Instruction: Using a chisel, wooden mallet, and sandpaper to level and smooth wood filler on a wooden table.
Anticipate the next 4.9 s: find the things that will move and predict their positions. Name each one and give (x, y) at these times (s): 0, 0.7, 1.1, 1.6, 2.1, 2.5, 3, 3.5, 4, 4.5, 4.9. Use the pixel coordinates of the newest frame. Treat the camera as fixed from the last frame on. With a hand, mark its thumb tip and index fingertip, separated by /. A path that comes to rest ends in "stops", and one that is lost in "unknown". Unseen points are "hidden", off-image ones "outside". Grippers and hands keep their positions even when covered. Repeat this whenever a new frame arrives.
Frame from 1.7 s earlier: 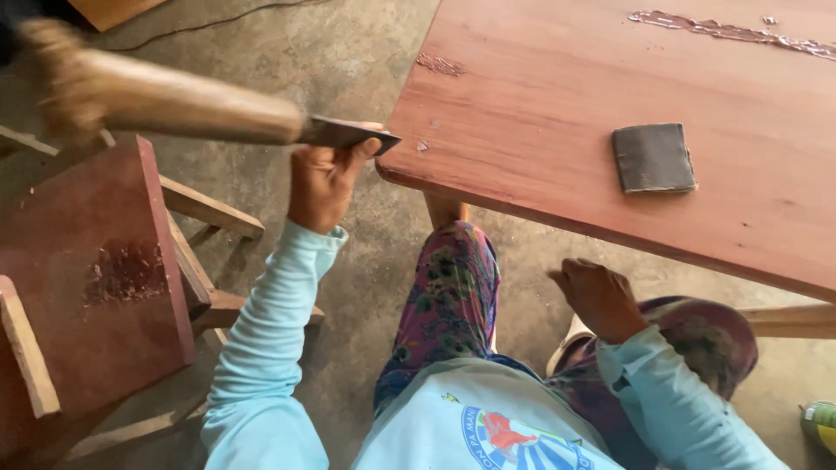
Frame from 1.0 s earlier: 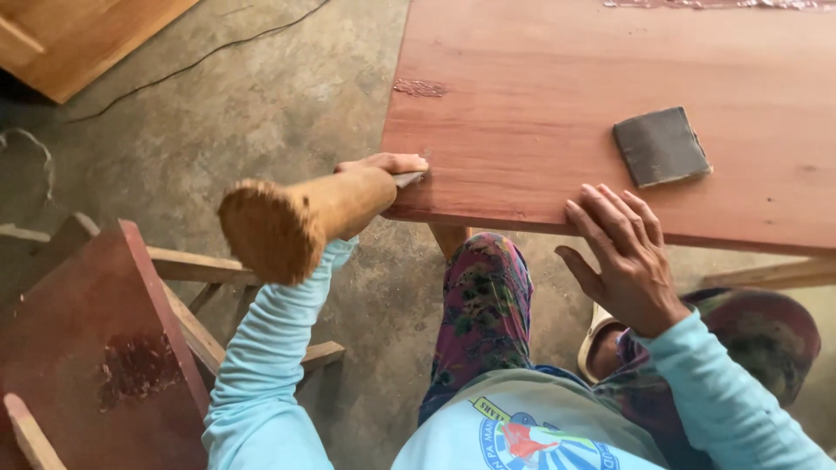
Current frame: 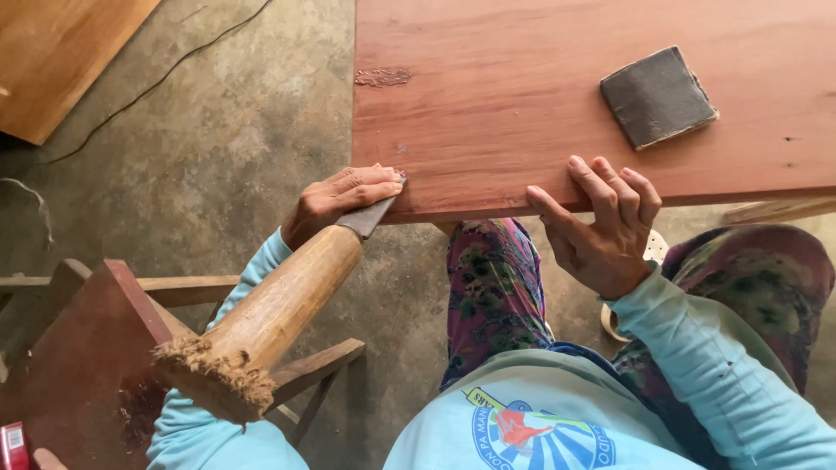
wooden-handled chisel: (300, 285) (319, 316) (314, 289) (325, 322) (344, 306) (332, 287) (334, 322) (355, 324) (346, 293) (330, 322) (356, 334)
left hand: (381, 195)/(393, 179) (382, 222)/(397, 200) (377, 204)/(388, 180) (383, 224)/(397, 203) (388, 215)/(402, 189) (385, 209)/(398, 179) (387, 227)/(401, 205) (390, 225)/(404, 202) (384, 214)/(395, 184) (384, 227)/(397, 202) (391, 233)/(399, 206)

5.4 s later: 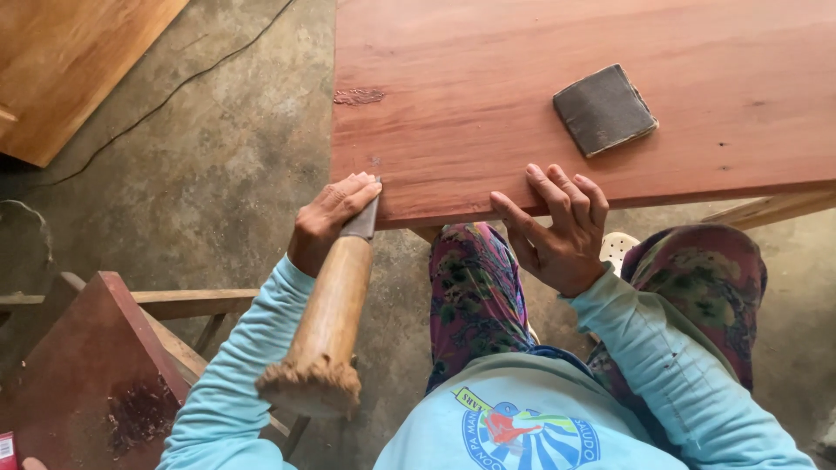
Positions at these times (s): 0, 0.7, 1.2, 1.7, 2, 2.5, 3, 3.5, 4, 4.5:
wooden-handled chisel: (337, 290) (335, 285) (234, 309) (249, 207) (256, 205) (14, 290) (53, 403) (62, 401) (74, 402) (80, 396)
left hand: (364, 210)/(373, 184) (367, 208)/(374, 181) (371, 229)/(377, 210) (389, 223)/(393, 203) (408, 238)/(413, 222) (222, 232)/(214, 208) (214, 286)/(206, 269) (213, 284)/(203, 271) (218, 286)/(205, 271) (221, 280)/(210, 268)
right hand: (510, 216)/(497, 195) (512, 217)/(497, 195) (506, 227)/(496, 196) (437, 269)/(440, 214) (454, 245)/(456, 229) (513, 253)/(524, 250) (384, 223)/(373, 169) (399, 255)/(378, 208) (385, 251)/(371, 194) (380, 254)/(374, 191)

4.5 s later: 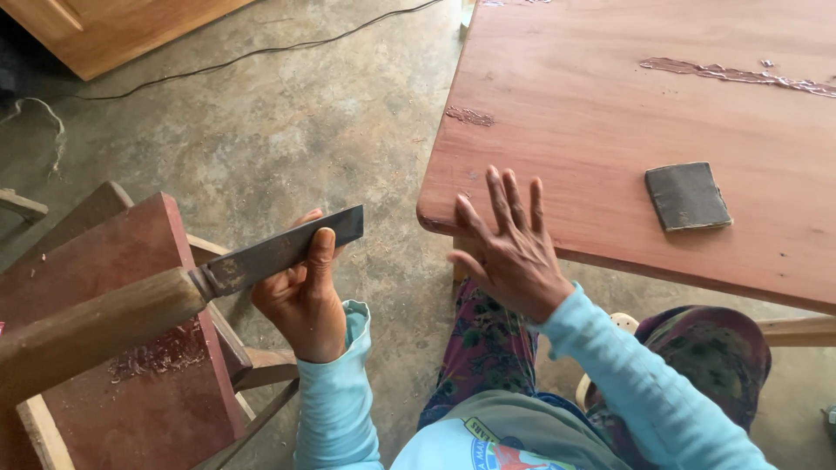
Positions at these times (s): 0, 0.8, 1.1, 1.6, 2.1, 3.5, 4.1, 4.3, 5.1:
wooden-handled chisel: (163, 296) (171, 291) (172, 294) (177, 296) (180, 299) (196, 300) (200, 296) (234, 247) (204, 262)
left hand: (324, 231)/(312, 216) (324, 233)/(312, 218) (323, 234)/(312, 219) (326, 237)/(314, 221) (329, 237)/(318, 222) (340, 236)/(326, 220) (343, 234)/(330, 218) (383, 207)/(377, 192) (349, 206)/(339, 188)
right hand: (451, 257)/(463, 199) (455, 253)/(465, 195) (467, 257)/(491, 190) (451, 264)/(473, 196) (454, 268)/(461, 205) (435, 268)/(457, 198) (452, 289)/(463, 223) (500, 268)/(502, 218) (371, 225)/(385, 170)

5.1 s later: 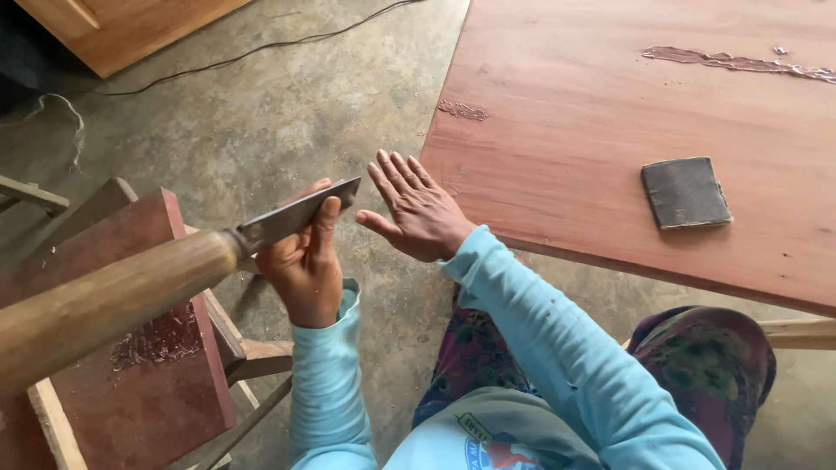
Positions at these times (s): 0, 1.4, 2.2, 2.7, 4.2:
wooden-handled chisel: (189, 261) (433, 129) (410, 201) (428, 204) (422, 212)
left hand: (331, 203)/(322, 186) (467, 174)/(458, 168) (447, 191)/(442, 160) (456, 192)/(453, 164) (443, 191)/(437, 162)
right hand: (362, 221)/(378, 167) (526, 283)/(532, 239) stops

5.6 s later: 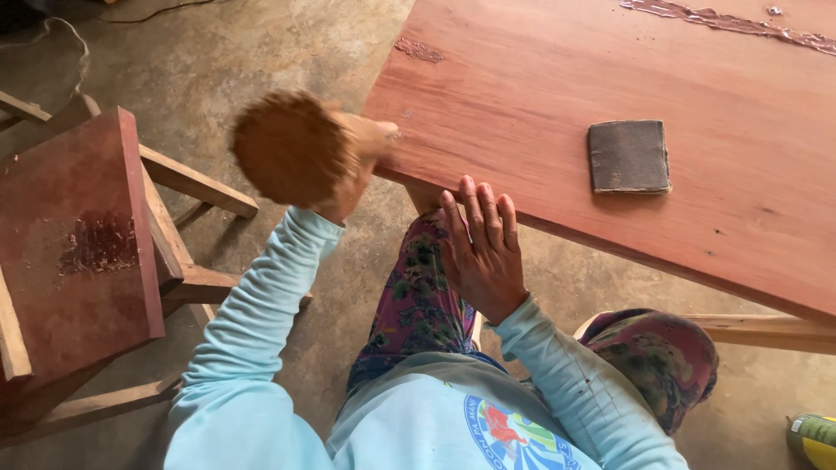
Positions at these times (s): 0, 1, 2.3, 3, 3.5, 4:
wooden-handled chisel: (329, 146) (320, 146) (317, 110) (338, 91) (326, 84) (356, 129)

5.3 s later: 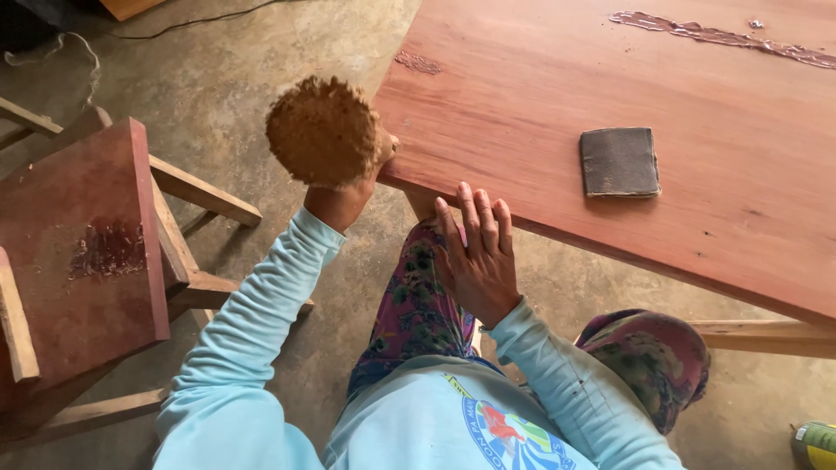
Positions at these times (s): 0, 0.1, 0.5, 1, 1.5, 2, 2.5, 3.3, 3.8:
wooden-handled chisel: (342, 136) (339, 124) (346, 88) (366, 113) (346, 103) (332, 136) (350, 165) (40, 247) (20, 276)
left hand: (380, 155)/(387, 136) (383, 153)/(386, 140) (384, 131)/(375, 131) (385, 135)/(386, 117) (380, 134)/(378, 104) (374, 146)/(371, 117) (372, 162)/(371, 135) (220, 250)/(218, 233) (180, 284)/(189, 276)
right hand: (439, 246)/(442, 201) (439, 248)/(442, 200) (439, 244)/(443, 198) (441, 242)/(444, 197) (441, 244)/(444, 198) (441, 243)/(444, 197) (439, 242)/(447, 194) (358, 179)/(371, 114) (441, 249)/(436, 176)

